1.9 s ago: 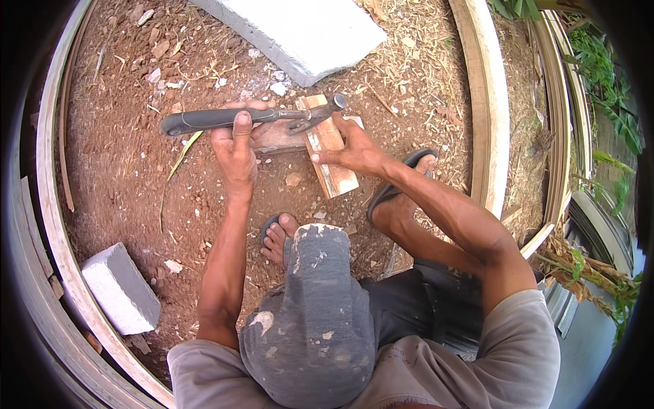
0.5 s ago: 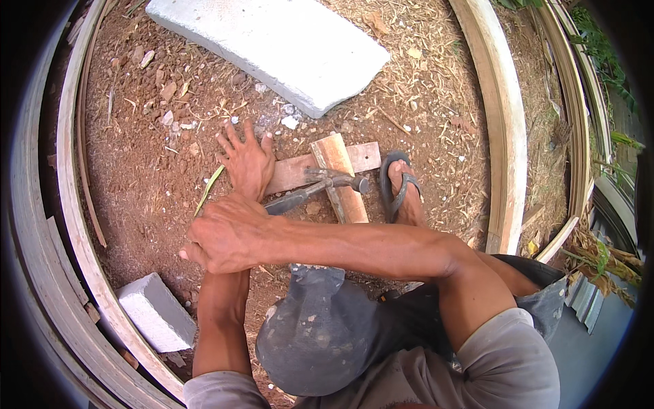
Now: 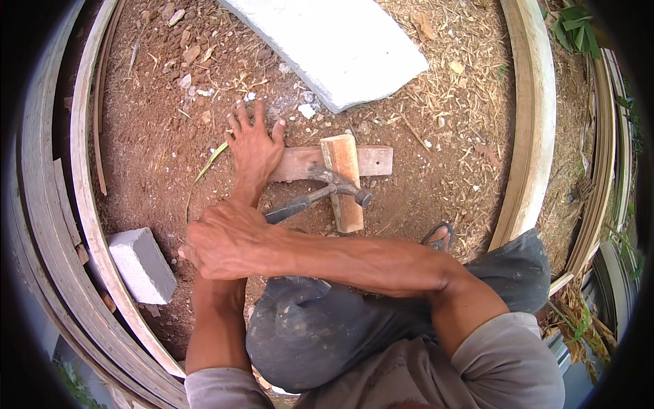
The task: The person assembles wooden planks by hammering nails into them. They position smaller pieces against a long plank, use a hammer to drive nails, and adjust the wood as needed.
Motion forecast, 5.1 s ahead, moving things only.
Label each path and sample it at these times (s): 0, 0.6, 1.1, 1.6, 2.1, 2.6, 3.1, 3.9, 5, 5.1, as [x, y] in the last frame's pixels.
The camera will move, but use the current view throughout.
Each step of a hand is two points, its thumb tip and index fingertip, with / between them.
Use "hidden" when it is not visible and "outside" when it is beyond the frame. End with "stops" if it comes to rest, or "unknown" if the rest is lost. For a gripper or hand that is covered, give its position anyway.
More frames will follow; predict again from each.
claw hammer with dark grip: [294, 207] [329, 199] [315, 192] [329, 180] [368, 181] [482, 175] [452, 174] [438, 176] [513, 155] [518, 121]
short reddish wood batten: [312, 163] [327, 158] [330, 155] [326, 156] [330, 159] [325, 150] [331, 147] [346, 132] [227, 134] [240, 130]
left hand: [281, 120]/[259, 100] [298, 122]/[278, 95] [306, 112]/[288, 86] [304, 113]/[276, 85] [299, 109]/[275, 86] [278, 97]/[257, 78] [281, 92]/[261, 77] [346, 150]/[339, 112] [238, 155]/[248, 124] [249, 154]/[254, 127]
right hand: [204, 255]/[219, 243] [231, 260]/[262, 254] [203, 254]/[231, 239] [211, 261]/[247, 246] [262, 291]/[294, 278] [480, 229]/[494, 227] [452, 179]/[458, 200] [454, 158]/[434, 175] [570, 187]/[567, 179] [583, 143]/[578, 131]

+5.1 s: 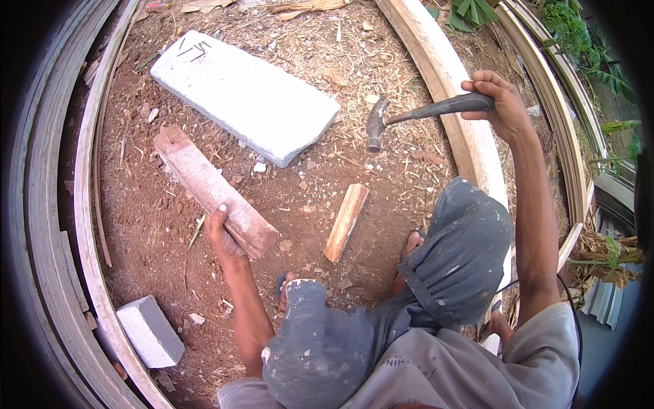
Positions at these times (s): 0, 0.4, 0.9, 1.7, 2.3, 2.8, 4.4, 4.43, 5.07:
claw hammer with dark grip: [429, 110] [378, 78] stops
short pale wood block: [346, 222] [346, 222] [347, 196] [486, 78] stops
short reddish wood batten: [215, 192] [228, 183] [244, 115] [532, 108] [504, 193] [508, 215] [509, 264] [508, 264] [510, 269]
long whitish plank: [455, 92] [455, 92] [455, 92] [455, 92] [455, 92] [455, 92] [438, 206] [438, 205] [440, 211]
left hand: [224, 207]/[225, 191] [238, 207]/[231, 198] [246, 149]/[212, 133] [535, 119]/[505, 89] [498, 183]/[490, 177] [506, 176]/[509, 166] [487, 222]/[481, 222] [486, 222]/[481, 222] [491, 223]/[488, 219]
right hand: [475, 85]/[468, 80] [392, 111]/[397, 90] [359, 199]/[358, 184] [532, 169]/[511, 140] [506, 229]/[508, 228] [518, 253]/[500, 252] [497, 256]/[500, 250] [497, 257]/[500, 250] [500, 244]/[490, 254]

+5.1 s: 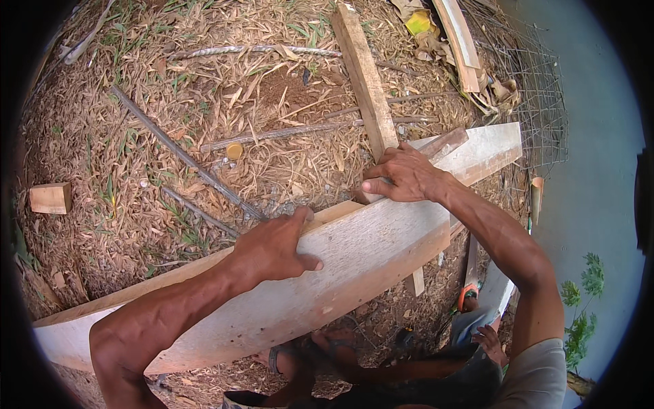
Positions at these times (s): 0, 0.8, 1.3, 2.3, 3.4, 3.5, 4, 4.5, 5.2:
claw hammer with dark grip: [162, 372] [162, 372] [162, 372] [162, 372] [162, 372] [162, 372] [161, 390] [391, 238] [501, 201]
short reddish wood batten: [419, 162] [404, 191] [403, 187] [403, 185] hidden hidden hidden [482, 209] [411, 188]
long whitish plank: [281, 286] [284, 290] [293, 277] [291, 284] [165, 319] [165, 319] [165, 319] [165, 319] [283, 280]
left hand: [317, 267]/[304, 221] [315, 270]/[304, 224] [373, 180]/[341, 192] [370, 192]/[342, 203] outside/[108, 405] outside/[141, 404] [166, 389]/[152, 382] [395, 281]/[416, 259] [433, 210]/[421, 180]
right hand: [362, 188]/[370, 182] [363, 189]/[375, 198] [462, 165]/[449, 174] [456, 148]/[436, 164] unknown

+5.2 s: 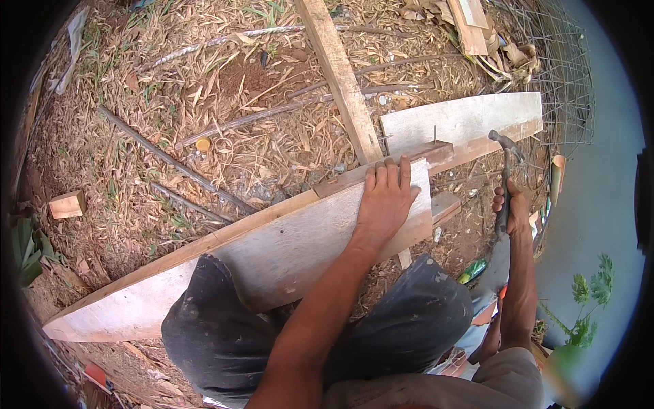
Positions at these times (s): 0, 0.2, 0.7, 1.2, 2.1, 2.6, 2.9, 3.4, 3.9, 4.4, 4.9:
claw hammer with dark grip: [507, 182] [479, 190] [483, 178] [406, 157] [412, 154] [425, 142] [400, 159] [396, 173] [424, 149] [400, 175] [483, 179]
short reddish wood batten: [386, 167] [386, 169] [385, 167] [386, 166] [386, 166] [386, 166] [386, 166] [386, 166] [386, 166] [386, 166] [408, 157]
long whitish plank: [271, 251] [272, 254] [276, 252] [274, 248] [275, 242] [275, 235] [276, 241] [277, 241] [273, 242] [275, 240] [269, 236]
left hand: [415, 190]/[402, 156] [415, 191]/[401, 159] [415, 192]/[403, 161] [410, 222]/[410, 219] [409, 222]/[408, 218] [407, 220]/[407, 216] [408, 219]/[409, 215] [410, 218]/[411, 214] [407, 218]/[409, 215] [414, 214]/[413, 211] [408, 183]/[395, 160]
right hand: [507, 177]/[500, 176] [483, 189]/[474, 185] [486, 181]/[480, 170] [429, 163]/[415, 136] [431, 169]/[421, 145] [445, 166]/[434, 139] [421, 181]/[407, 153] [421, 186]/[409, 163] [438, 174]/[433, 145] [423, 190]/[412, 160] [483, 189]/[478, 176]

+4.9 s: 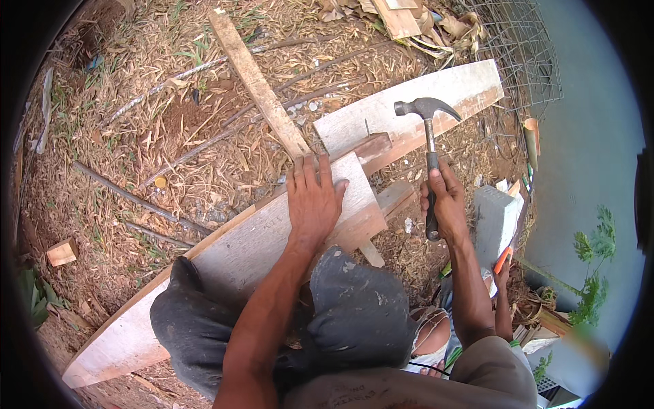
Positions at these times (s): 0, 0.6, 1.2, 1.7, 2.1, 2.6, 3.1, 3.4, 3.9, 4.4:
claw hammer with dark grip: [432, 160] [423, 164] [304, 134] [267, 127] [276, 135] [256, 184] [373, 200] [383, 226] [392, 220] [386, 230]
short reddish wood batten: [342, 155] [336, 159] hidden hidden hidden hidden hidden [365, 146] stops
long whitish plank: [245, 256] [235, 257] [236, 246] stops
steel nail: hidden hidden hidden hidden outside hidden hidden hidden [337, 163] [339, 167]
left hand: [347, 181]/[329, 161] [347, 179]/[328, 171] [95, 244]/[88, 215] outside outside outside [179, 279]/[175, 274] [310, 233]/[315, 225] [327, 170]/[329, 162] [327, 168]/[329, 161]
right hand: [430, 169]/[426, 158] [427, 166]/[420, 163] [297, 146]/[307, 143] [259, 145]/[267, 129] [266, 144]/[277, 130] [248, 202]/[261, 178] [353, 196]/[357, 198] [371, 221]/[373, 220] [382, 218]/[382, 211] [385, 243]/[384, 219]

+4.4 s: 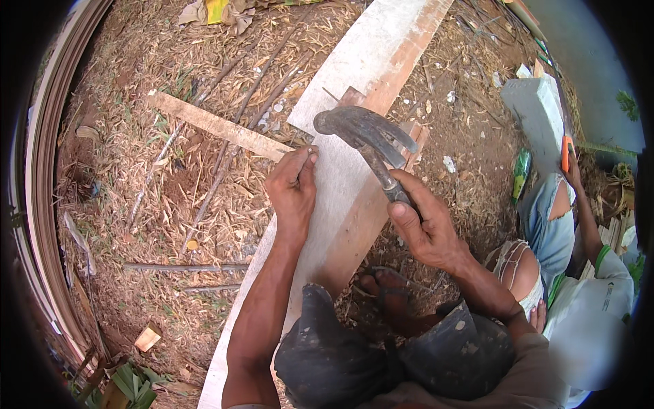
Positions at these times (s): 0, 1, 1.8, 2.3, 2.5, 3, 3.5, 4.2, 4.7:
claw hammer with dark grip: [392, 189] [414, 181] [433, 183] [427, 168] [630, 249] hidden hidden [415, 201] [411, 201]
short reddish wood batten: [349, 100] [329, 125] [332, 124] [341, 111] [342, 111] [340, 112] [341, 112] [337, 114] [309, 151]
long whitish plank: [301, 261] [297, 278] [296, 283] [282, 273] [282, 276] [281, 279] [279, 282] [286, 282] [277, 292]
left hand: [312, 157]/[311, 148] [294, 184]/[288, 179] [301, 179]/[296, 181] [296, 175]/[293, 183] [295, 176]/[291, 184] [293, 174]/[289, 183] [292, 172]/[288, 182] [297, 175]/[294, 185] [307, 186]/[305, 183]
right hand: [395, 205]/[388, 176] [413, 193]/[407, 193] [434, 197]/[423, 196] [431, 187]/[420, 200] [605, 271]/[583, 214] unknown

